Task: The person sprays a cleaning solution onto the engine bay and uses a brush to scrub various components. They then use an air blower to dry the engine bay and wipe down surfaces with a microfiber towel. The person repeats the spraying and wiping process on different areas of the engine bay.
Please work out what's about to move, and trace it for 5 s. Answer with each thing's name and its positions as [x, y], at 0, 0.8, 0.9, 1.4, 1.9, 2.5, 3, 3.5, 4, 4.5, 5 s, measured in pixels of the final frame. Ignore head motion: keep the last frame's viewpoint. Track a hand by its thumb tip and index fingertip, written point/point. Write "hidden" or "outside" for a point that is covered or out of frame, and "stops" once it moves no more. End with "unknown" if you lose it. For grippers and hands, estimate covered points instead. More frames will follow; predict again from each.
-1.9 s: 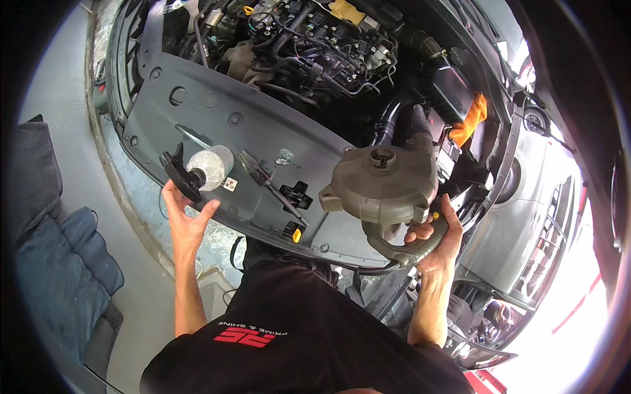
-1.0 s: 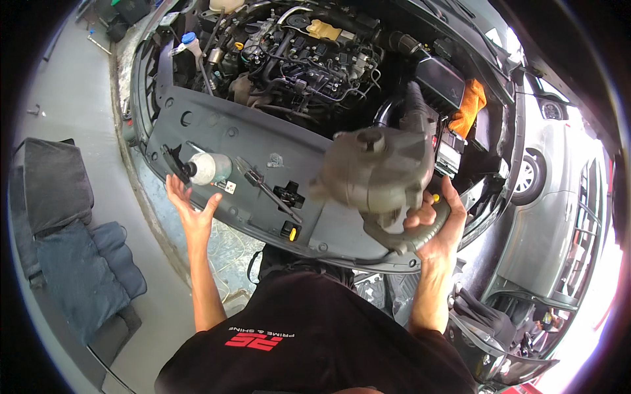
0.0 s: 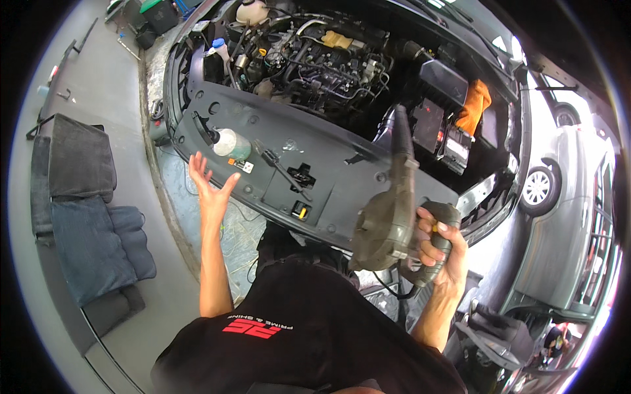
clear spray bottle with green liquid and black trigger: [228, 143] [224, 142] [224, 141] [233, 115] [320, 53] [307, 35] [287, 27] [309, 34] [317, 33] [331, 40] [357, 41]
black detailing brush: [283, 171] [283, 171] [283, 171] [283, 171] [281, 171] [297, 134] [343, 71] [398, 36] [393, 37] [392, 47] [430, 37]
gray-brown corded air blower: [396, 225] [412, 223] [414, 230] [400, 220] stops
left hand: [238, 174]/[194, 154] [237, 144]/[225, 110] [234, 136]/[228, 111] [248, 82]/[253, 79] [362, 33]/[343, 44] [344, 12]/[332, 23] [325, 6]/[313, 18] [345, 13]/[333, 24] [355, 13]/[342, 25] [371, 23]/[357, 33] [396, 21]/[382, 32]
right hand: [444, 226]/[423, 211] [431, 248]/[422, 240] [428, 252]/[419, 251] [331, 194]/[343, 184] [288, 188]/[293, 182] [288, 166]/[293, 161] [346, 80]/[349, 83] [392, 32]/[394, 35] [395, 35]/[397, 38] [391, 45]/[393, 47] [427, 34]/[429, 39]

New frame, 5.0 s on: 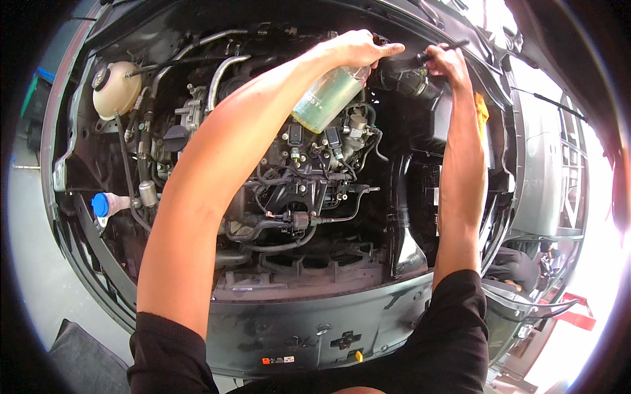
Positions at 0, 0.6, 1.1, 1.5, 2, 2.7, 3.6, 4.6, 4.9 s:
clear spray bottle with green liquid and black trigger: [332, 94] [336, 110] [329, 121] [317, 122] [313, 118] [288, 114] [226, 104] [181, 123] [179, 125]
black detailing brush: [434, 54] [426, 108] [414, 124] [391, 115] [407, 112] [400, 73] [333, 38] [294, 43] [276, 34]
left hand: [408, 53]/[373, 67] [418, 86]/[380, 95] [398, 76]/[371, 93] [385, 77]/[356, 94] [382, 77]/[354, 95] [347, 59]/[322, 81] [281, 38]/[262, 65] [236, 51]/[219, 84] [228, 48]/[213, 79]
right hand: [428, 49]/[427, 53] [423, 94]/[426, 94] [407, 105]/[407, 108] [388, 101]/[388, 104] [400, 99]/[400, 102] [383, 63]/[384, 66] [318, 38]/[323, 43] [269, 48]/[276, 51] [264, 35]/[271, 36]

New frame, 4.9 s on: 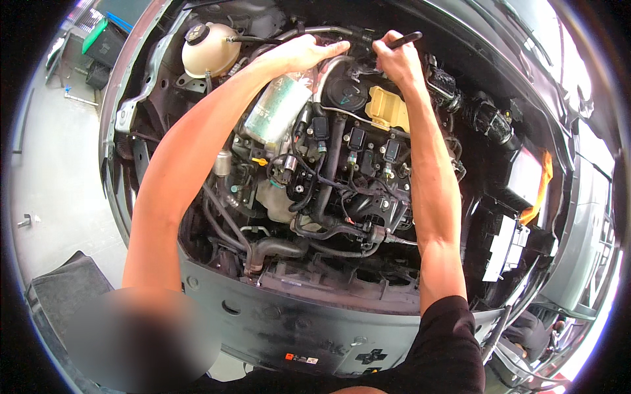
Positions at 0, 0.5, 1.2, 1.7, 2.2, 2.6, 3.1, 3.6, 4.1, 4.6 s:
clear spray bottle with green liquid and black trigger: [280, 104] [272, 80] [251, 86] [249, 93] [230, 103] [245, 100] [274, 85] [245, 96] [237, 107] [244, 101]
black detailing brush: [391, 45] [387, 30] [341, 22] [327, 14] [306, 19] [330, 7] [371, 21] [363, 39] [339, 44] [381, 21]
left hand: [350, 45]/[325, 70] [335, 21]/[310, 50] [306, 28]/[285, 54] [299, 33]/[279, 61] [271, 36]/[262, 70] [291, 31]/[277, 64] [337, 31]/[311, 59] [313, 45]/[287, 71] [303, 52]/[279, 73] [322, 45]/[290, 68]
right hand: [380, 42]/[383, 44] [372, 28]/[374, 35] [330, 22]/[335, 27] [306, 24]/[317, 25] [290, 27]/[300, 29] [320, 17]/[329, 21] [359, 28]/[367, 33] [340, 41]/[345, 46] [318, 49]/[327, 50] [356, 25]/[364, 30]

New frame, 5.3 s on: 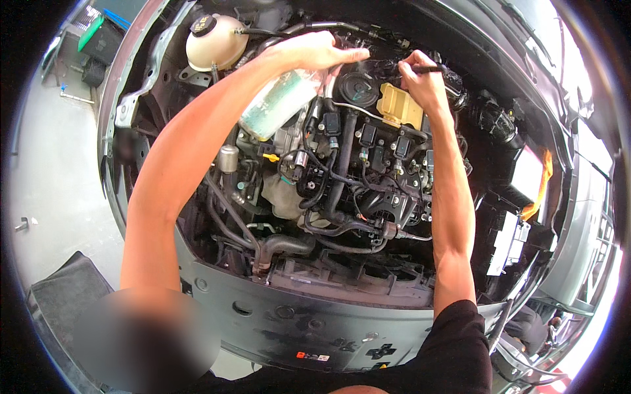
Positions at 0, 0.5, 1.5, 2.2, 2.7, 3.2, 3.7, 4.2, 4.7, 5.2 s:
clear spray bottle with green liquid and black trigger: [282, 100] [276, 121] [316, 102] [356, 112] [380, 111] [355, 104] [220, 391] [227, 389] [232, 372] [227, 358]
black detailing brush: [412, 70] [400, 99] [478, 92] [469, 109] [473, 104] [472, 91] [454, 351] [306, 357] [289, 361] [289, 361]
gray-brown corded air blower: [499, 330] [499, 330] [499, 330] [499, 330] [499, 330] [499, 330] [499, 330] [499, 330] [460, 356] [460, 337]
left hand: [369, 56]/[329, 75] [365, 80]/[327, 95] [401, 57]/[368, 70] [442, 75]/[403, 87] [455, 77]/[418, 86] [431, 54]/[401, 68] [163, 359]/[199, 282] [194, 384]/[188, 349] [207, 358]/[186, 344] [262, 340]/[214, 335]
right hand: [395, 64]/[400, 70] [396, 85]/[400, 89] [464, 77]/[461, 82] [462, 101]/[460, 105] [457, 97]/[454, 100] [461, 77]/[458, 79] [453, 328]/[443, 309] [320, 353]/[302, 349] [470, 373]/[464, 363] [492, 354]/[481, 357]

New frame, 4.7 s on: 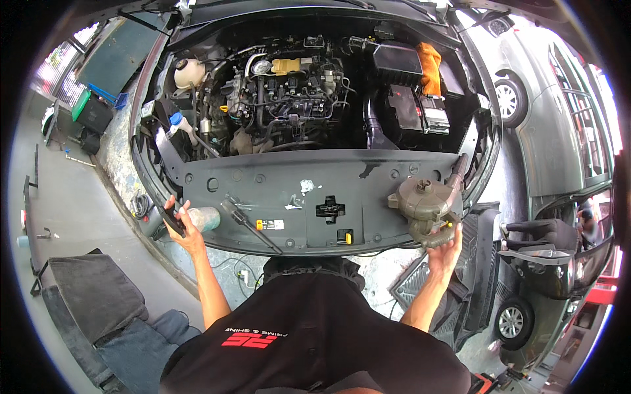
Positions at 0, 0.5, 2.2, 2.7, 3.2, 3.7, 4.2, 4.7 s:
gray-brown corded air blower: [429, 205] [393, 165] [288, 75] [274, 80] [241, 87] [228, 101] [249, 95] [272, 81]
left hand: [181, 207]/[170, 199] [233, 229]/[198, 236] [264, 245]/[243, 238] [263, 247]/[243, 235] stops
right hand: [460, 224]/[452, 224] [437, 160]/[430, 171] [317, 68]/[321, 71] [305, 73]/[311, 77] [268, 72]/[273, 76] [258, 85]/[262, 88] [277, 84]/[282, 89] [299, 74]/[303, 78]

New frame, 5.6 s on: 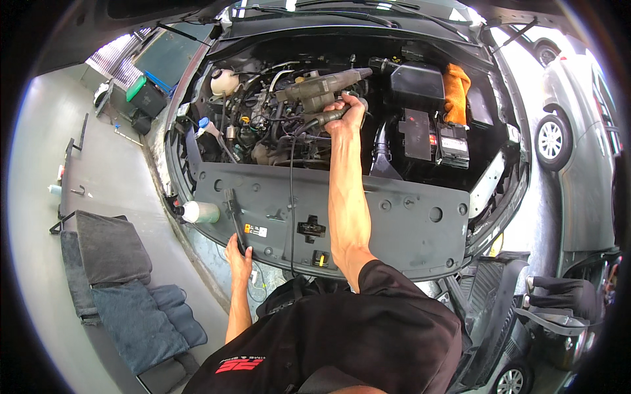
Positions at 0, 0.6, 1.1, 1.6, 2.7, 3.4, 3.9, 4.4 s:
gray-brown corded air blower: [319, 94] [333, 118] [302, 172] [229, 203] [253, 212] [246, 209] [236, 214] [338, 236]
left hand: [249, 249]/[234, 233] [249, 246]/[233, 227] [246, 244]/[237, 224] [249, 249]/[240, 229] [250, 245]/[235, 224] [209, 226]/[181, 215] [207, 215]/[192, 195] [213, 220]/[183, 204]
right hand: [345, 93]/[347, 101] [364, 124]/[363, 132] [339, 177]/[339, 190] [263, 200]/[255, 213] [294, 212]/[288, 227] [283, 206]/[279, 221] [265, 225]/[262, 216] [365, 260]/[365, 243]

